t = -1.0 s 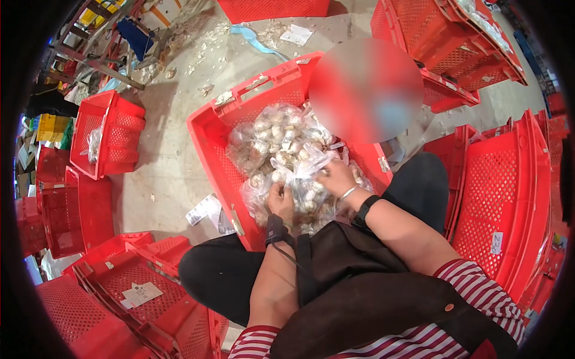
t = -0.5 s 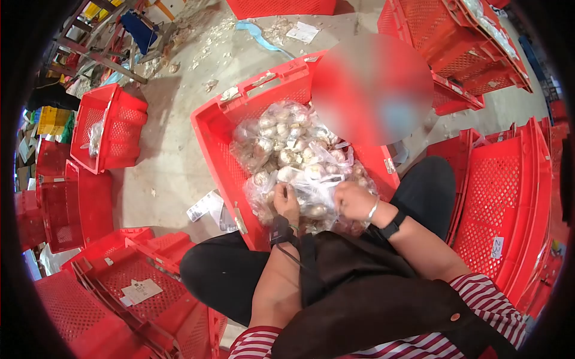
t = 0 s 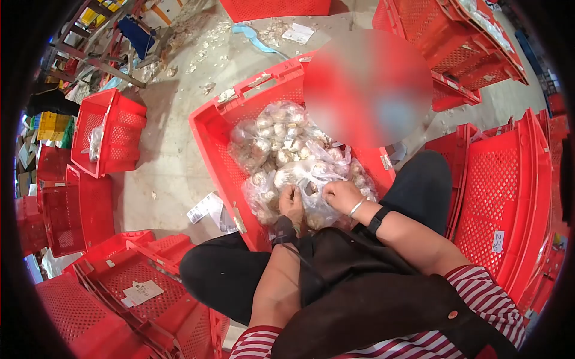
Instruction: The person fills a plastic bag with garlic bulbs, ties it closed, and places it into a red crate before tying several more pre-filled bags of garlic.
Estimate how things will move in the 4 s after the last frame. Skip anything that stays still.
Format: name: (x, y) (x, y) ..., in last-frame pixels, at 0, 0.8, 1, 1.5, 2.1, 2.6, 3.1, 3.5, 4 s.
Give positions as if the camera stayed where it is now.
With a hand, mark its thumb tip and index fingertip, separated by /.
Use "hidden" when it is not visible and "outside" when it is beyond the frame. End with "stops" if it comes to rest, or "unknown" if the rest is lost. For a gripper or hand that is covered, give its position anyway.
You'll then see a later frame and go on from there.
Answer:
clear plastic bag: (314, 199) (303, 200) (300, 200) (306, 206) (308, 199) (322, 189) (312, 197) (314, 206) (331, 179)
white garlic bulb: hidden hidden hidden (307, 194) (316, 176) (387, 135) (322, 216) (358, 213) (405, 186)
left hand: (298, 188)/(299, 189) (290, 197)/(294, 196) (288, 198)/(292, 197) (282, 203)/(286, 200) (290, 187)/(280, 167) (299, 183)/(303, 173) (294, 181)/(296, 172) (261, 170)/(267, 168) (269, 180)/(277, 190)
right hand: (325, 195)/(330, 193) (302, 209)/(302, 206) (301, 210)/(303, 204) (307, 204)/(305, 186) (317, 186)/(314, 165) (381, 141)/(383, 126) (325, 231)/(321, 217) (364, 226)/(353, 210) (425, 194)/(388, 189)

